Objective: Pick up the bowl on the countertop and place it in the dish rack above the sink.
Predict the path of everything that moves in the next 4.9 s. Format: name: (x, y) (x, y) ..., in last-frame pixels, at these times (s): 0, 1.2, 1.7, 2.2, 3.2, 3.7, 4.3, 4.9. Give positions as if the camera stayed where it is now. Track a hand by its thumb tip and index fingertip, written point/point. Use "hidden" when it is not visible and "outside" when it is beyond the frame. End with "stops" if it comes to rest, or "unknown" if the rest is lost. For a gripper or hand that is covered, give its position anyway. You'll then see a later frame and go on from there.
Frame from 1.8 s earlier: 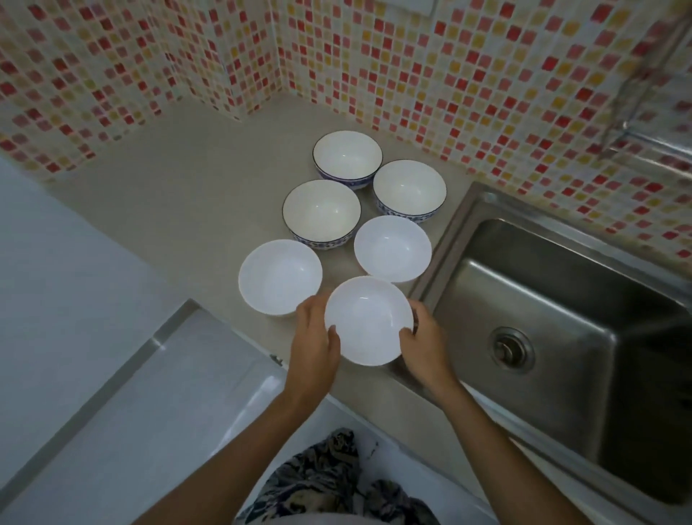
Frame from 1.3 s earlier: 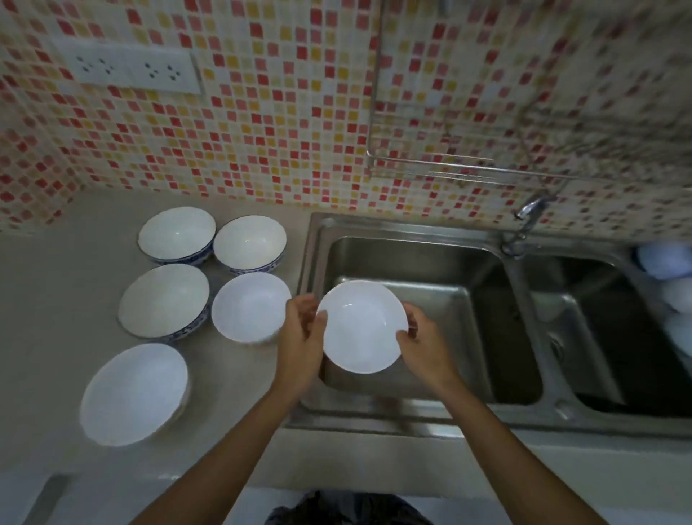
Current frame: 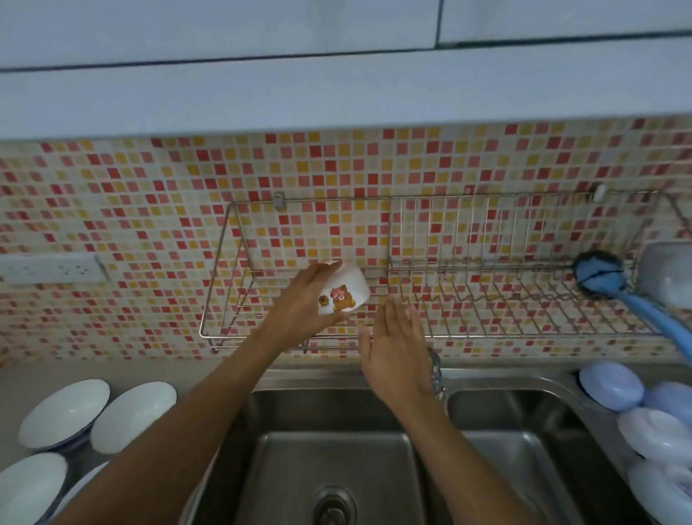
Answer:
white bowl with bear pictures: (342, 289) (355, 296) (359, 288) stops
white bowl with bear pictures: (82, 489) (82, 489) (82, 489) (82, 489) (141, 488) (190, 391) (248, 289) (281, 298)
left hand: (351, 314)/(338, 262) (338, 307)/(342, 280) (312, 333)/(313, 312) (100, 491)/(88, 464) (89, 507)/(105, 495) (125, 393)/(131, 382) (210, 277)/(201, 253) (293, 327)/(287, 275)
right hand: (362, 326)/(384, 310) (367, 327)/(387, 315) (361, 337)/(377, 310) (165, 493)/(192, 442) (163, 514)/(178, 487) (214, 399)/(219, 398) (310, 327)/(335, 306) (317, 328)/(338, 307)

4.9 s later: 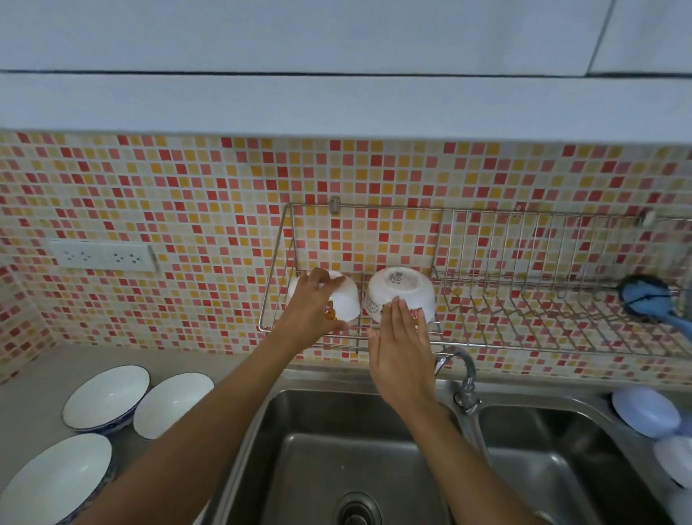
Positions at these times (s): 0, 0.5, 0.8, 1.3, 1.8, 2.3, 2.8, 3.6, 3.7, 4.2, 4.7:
white bowl with cartoon pictures: outside outside outside outside outside outside outside outside outside (292, 375) (361, 273)
left hand: (346, 327)/(341, 277) (339, 317)/(334, 284) (335, 330)/(326, 299) (338, 315)/(336, 289) (332, 316)/(328, 291) (222, 403)/(221, 363) outside outside outside (222, 355)/(248, 357) (343, 258)/(326, 242)
right hand: (373, 329)/(389, 311) (375, 331)/(391, 312) (374, 328)/(390, 313) (375, 331)/(378, 327) (389, 360)/(389, 329) (275, 456)/(287, 415) outside outside outside/(155, 516) (332, 368)/(318, 371) (414, 330)/(430, 310)

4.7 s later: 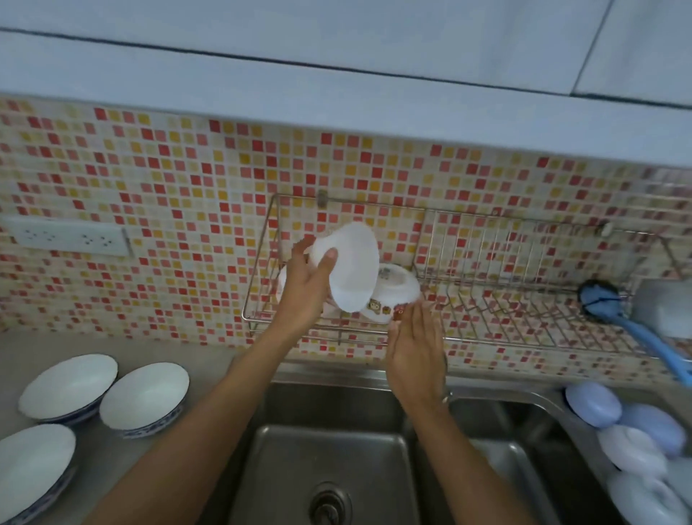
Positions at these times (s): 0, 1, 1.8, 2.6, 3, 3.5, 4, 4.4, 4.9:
white bowl with cartoon pictures: (347, 266) (388, 285) stops
blue-patterned white bowl: (32, 473) (32, 473) (32, 473) (32, 473) (29, 475) (90, 449) (235, 330) (299, 287) (320, 227)
left hand: (332, 250)/(315, 234) (391, 316)/(398, 271) (317, 331)/(318, 307) outside outside (23, 450)/(27, 448) (171, 311)/(199, 304) (248, 255)/(264, 250) (327, 232)/(313, 194)
right hand: (395, 322)/(411, 304) (398, 324)/(416, 308) (373, 350)/(391, 318) (50, 485)/(98, 447) (39, 497)/(60, 484) (104, 480)/(114, 459) (301, 314)/(303, 317) (351, 313)/(386, 287) (357, 309)/(388, 292)

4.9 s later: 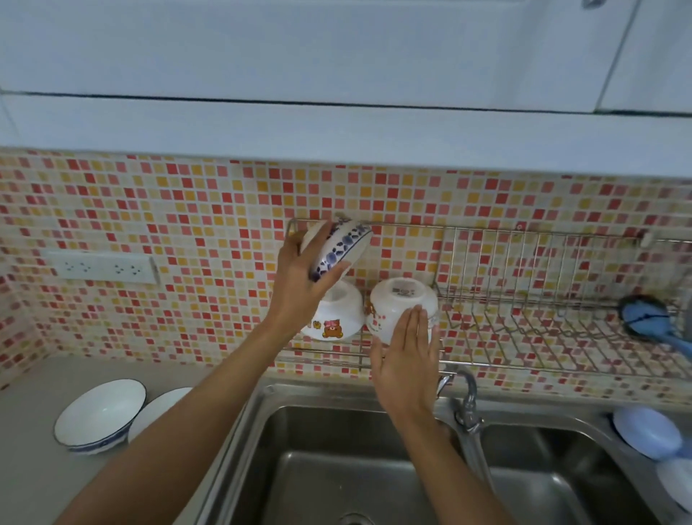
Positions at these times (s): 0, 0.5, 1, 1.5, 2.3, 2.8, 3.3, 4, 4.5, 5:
blue-patterned white bowl: (336, 251) (331, 287) (325, 298) (329, 301) (327, 308) stops
blue-patterned white bowl: (157, 411) (157, 411) (157, 411) (157, 411) (157, 411) (157, 411) (157, 411) (174, 440) (230, 448) (319, 380)
left hand: (343, 257)/(328, 220) (348, 320)/(348, 282) (344, 337)/(349, 283) (347, 336)/(344, 278) (337, 315)/(333, 289) (312, 360)/(311, 324) (129, 442)/(127, 431) (148, 451)/(150, 448) (193, 428)/(212, 421) (259, 346)/(281, 338)
right hand: (377, 335)/(409, 315) (379, 337)/(411, 317) (379, 338)/(411, 317) (380, 338)/(411, 318) (379, 339)/(406, 317) (372, 352)/(399, 323) (210, 453)/(220, 458) (199, 469)/(200, 465) (261, 469)/(265, 468) (411, 365)/(431, 333)

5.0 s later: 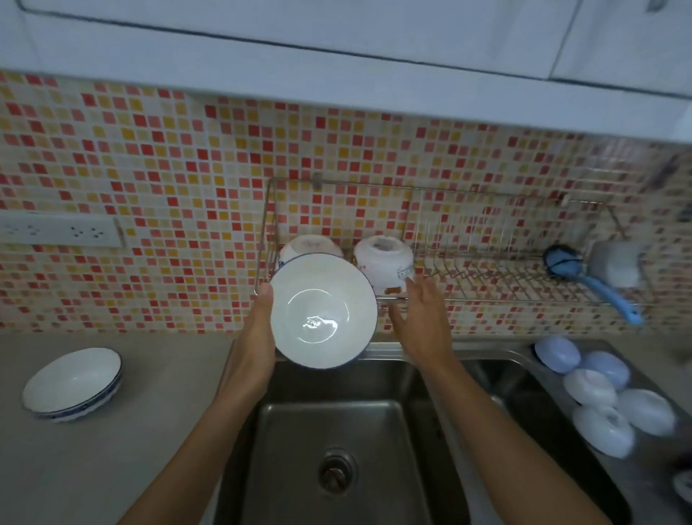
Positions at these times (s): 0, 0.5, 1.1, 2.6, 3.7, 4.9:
blue-patterned white bowl: (322, 311) (379, 222) (390, 234) (381, 262) stops
blue-patterned white bowl: (72, 383) (72, 383) (72, 383) (72, 383) (72, 383) (153, 351)
left hand: (268, 284)/(281, 281) (362, 190)/(352, 184) (406, 259)/(402, 213) (366, 271)/(364, 247) (41, 380)/(18, 376) (83, 348)/(123, 335)
right hand: (391, 303)/(407, 276) (402, 301)/(425, 277) (405, 296)/(424, 278) (406, 296)/(423, 277) (116, 371)/(144, 360) (185, 358)/(193, 360)

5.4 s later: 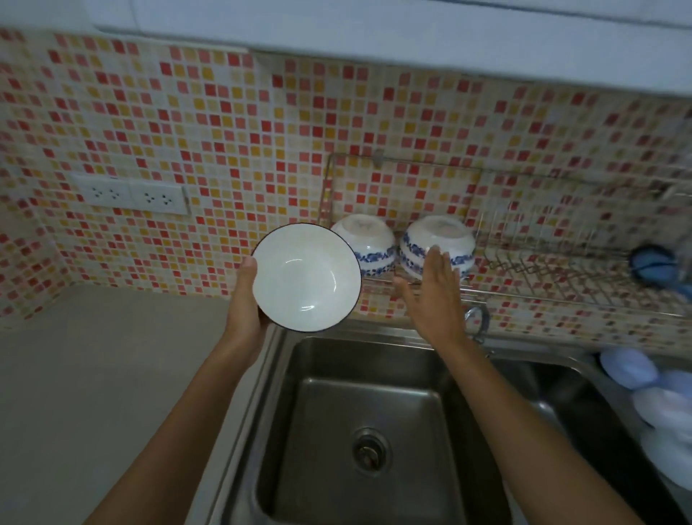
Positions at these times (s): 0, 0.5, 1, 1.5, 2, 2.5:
blue-patterned white bowl: (306, 277) (387, 196) (383, 209) (372, 231) stops
left hand: (252, 260)/(276, 250) (369, 163)/(361, 147) (400, 237)/(402, 188) (385, 264)/(389, 208) (380, 268)/(384, 222) (378, 253)/(367, 219)
right hand: (397, 276)/(432, 248) (404, 285)/(429, 255) (396, 290)/(428, 256) stops

